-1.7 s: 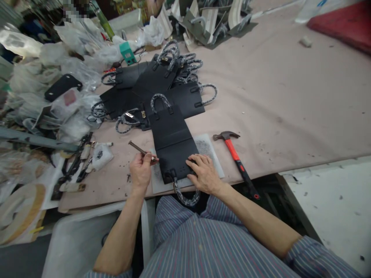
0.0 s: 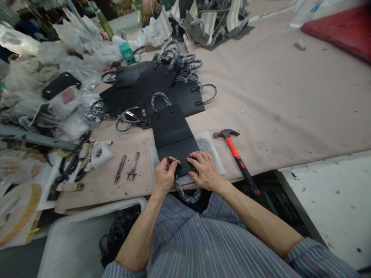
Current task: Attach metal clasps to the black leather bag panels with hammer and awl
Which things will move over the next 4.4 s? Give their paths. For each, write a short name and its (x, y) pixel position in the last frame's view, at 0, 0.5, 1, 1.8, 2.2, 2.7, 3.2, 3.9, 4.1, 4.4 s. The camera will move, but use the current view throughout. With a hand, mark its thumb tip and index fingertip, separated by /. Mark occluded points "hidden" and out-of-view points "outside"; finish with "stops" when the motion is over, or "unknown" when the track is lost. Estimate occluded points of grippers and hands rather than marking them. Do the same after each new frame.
claw hammer with red and black handle: (237, 158) (237, 158) (237, 158) (237, 159) (205, 165) (208, 163) (224, 149) (233, 156) stops
thin metal awl punch: (174, 160) (176, 161) (178, 164) (181, 163) (180, 163) (181, 165) (181, 162) (186, 171) (152, 153) (149, 157)
left hand: (176, 161)/(178, 162) (177, 163)/(179, 163) (179, 165)/(182, 164) (181, 166)/(184, 165) (182, 166)/(184, 165) (182, 166)/(184, 166) (182, 167)/(184, 165) (184, 167)/(186, 167) (154, 150)/(157, 154) (149, 160)/(148, 160)
right hand: (190, 172)/(187, 160) (190, 173)/(187, 160) (191, 173)/(187, 160) (229, 156)/(232, 157) (213, 169)/(220, 175) (213, 168)/(221, 175) (227, 159)/(233, 166) (191, 170)/(186, 159) stops

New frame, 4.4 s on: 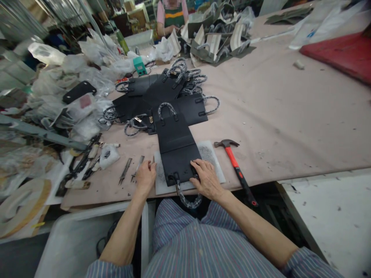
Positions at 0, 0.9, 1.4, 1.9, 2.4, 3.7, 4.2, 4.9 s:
black leather bag panel with handles: (177, 147) (191, 158) (166, 171) outside (105, 262) hidden (108, 267) (108, 267)
black leather bag panel with handles and gold clasp: (184, 110) (184, 110) (184, 110) (184, 110) (184, 110) (176, 115) (190, 154) (190, 157)
left hand: (154, 164)/(152, 163) (174, 136)/(169, 136) (118, 168)/(121, 162) unknown
right hand: (192, 178)/(190, 164) (217, 196)/(219, 183) unknown

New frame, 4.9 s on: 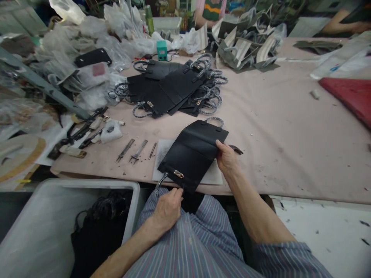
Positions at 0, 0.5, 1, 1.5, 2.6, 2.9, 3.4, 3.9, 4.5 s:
black leather bag panel with handles and gold clasp: (193, 153) (184, 147) (182, 141) stops
wide pronged punch with taped shaft: (139, 151) (139, 151) (139, 151) (139, 151) (146, 152) (155, 160) (157, 164) (158, 166) (155, 170)
left hand: (180, 198)/(184, 194) (188, 190)/(191, 184) (197, 191)/(198, 179) (166, 172)/(170, 168) (154, 156)/(152, 154) (164, 162)/(162, 160) (166, 165)/(163, 162) (167, 166)/(164, 163) (164, 169)/(163, 165)
right hand: (215, 141)/(215, 140) (200, 129)/(201, 122) (196, 146)/(198, 137) (190, 169)/(190, 161) stops

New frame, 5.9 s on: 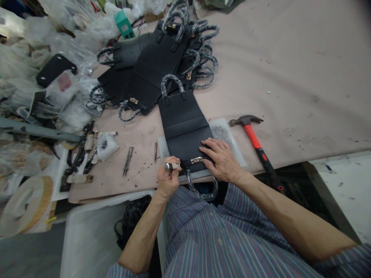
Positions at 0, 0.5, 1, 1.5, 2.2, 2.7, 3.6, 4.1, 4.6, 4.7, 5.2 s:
claw hammer with red and black handle: (258, 148) (254, 143) (255, 153) (206, 159) hidden hidden (274, 139) stops
wide pronged punch with taped shaft: (172, 166) (173, 164) (175, 162) (176, 163) hidden hidden (171, 166) (150, 166) (191, 156) (193, 154) (200, 157)
right hand: (203, 160)/(199, 149) (242, 149)/(248, 138) (245, 153)/(249, 156) (224, 177)/(236, 183) unknown

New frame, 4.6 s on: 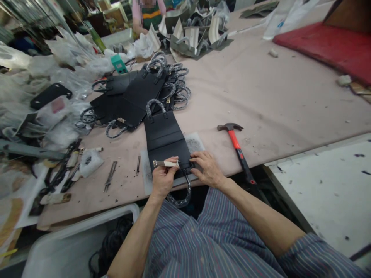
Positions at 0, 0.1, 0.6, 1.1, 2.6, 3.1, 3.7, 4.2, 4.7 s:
claw hammer with red and black handle: (238, 149) (238, 149) (238, 149) (238, 149) (238, 149) (238, 149) (236, 143) (239, 127) (252, 144)
wide pronged punch with taped shaft: (166, 164) (168, 163) (175, 165) (177, 164) (176, 166) (180, 164) (183, 162) stops
left hand: (177, 165)/(177, 163) (179, 164)/(179, 162) (185, 166)/(183, 163) (186, 166)/(184, 163) (184, 166)/(184, 163) (185, 166)/(187, 163) (186, 166)/(189, 164) stops
right hand: (193, 170)/(190, 162) (194, 170)/(190, 162) (196, 170)/(190, 161) (196, 170)/(191, 161) (196, 170)/(192, 161) (196, 170)/(191, 161) (232, 151)/(238, 148) (235, 139)/(235, 150) (239, 157)/(243, 167)

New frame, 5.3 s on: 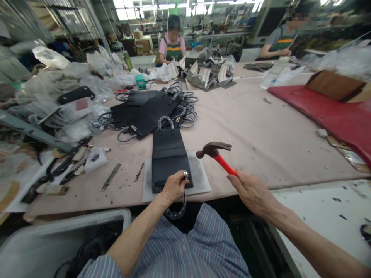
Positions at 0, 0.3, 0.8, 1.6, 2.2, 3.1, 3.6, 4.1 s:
claw hammer with red and black handle: (227, 168) (221, 170) (224, 179) stops
wide pronged punch with taped shaft: (185, 176) (186, 176) (170, 160) (126, 179) stops
left hand: (187, 182)/(189, 180) (188, 182)/(190, 180) (177, 162)/(178, 164) (160, 183)/(160, 182) (156, 190)/(165, 189) (158, 196)/(169, 193) (161, 192)/(170, 189) (127, 172)/(127, 170)
right hand: (228, 177)/(235, 186) (221, 176)/(220, 175) (190, 187)/(188, 175) (186, 181)/(185, 183) (185, 185)/(180, 183) (186, 186)/(182, 186) (184, 184)/(182, 180) (184, 184)/(182, 179)

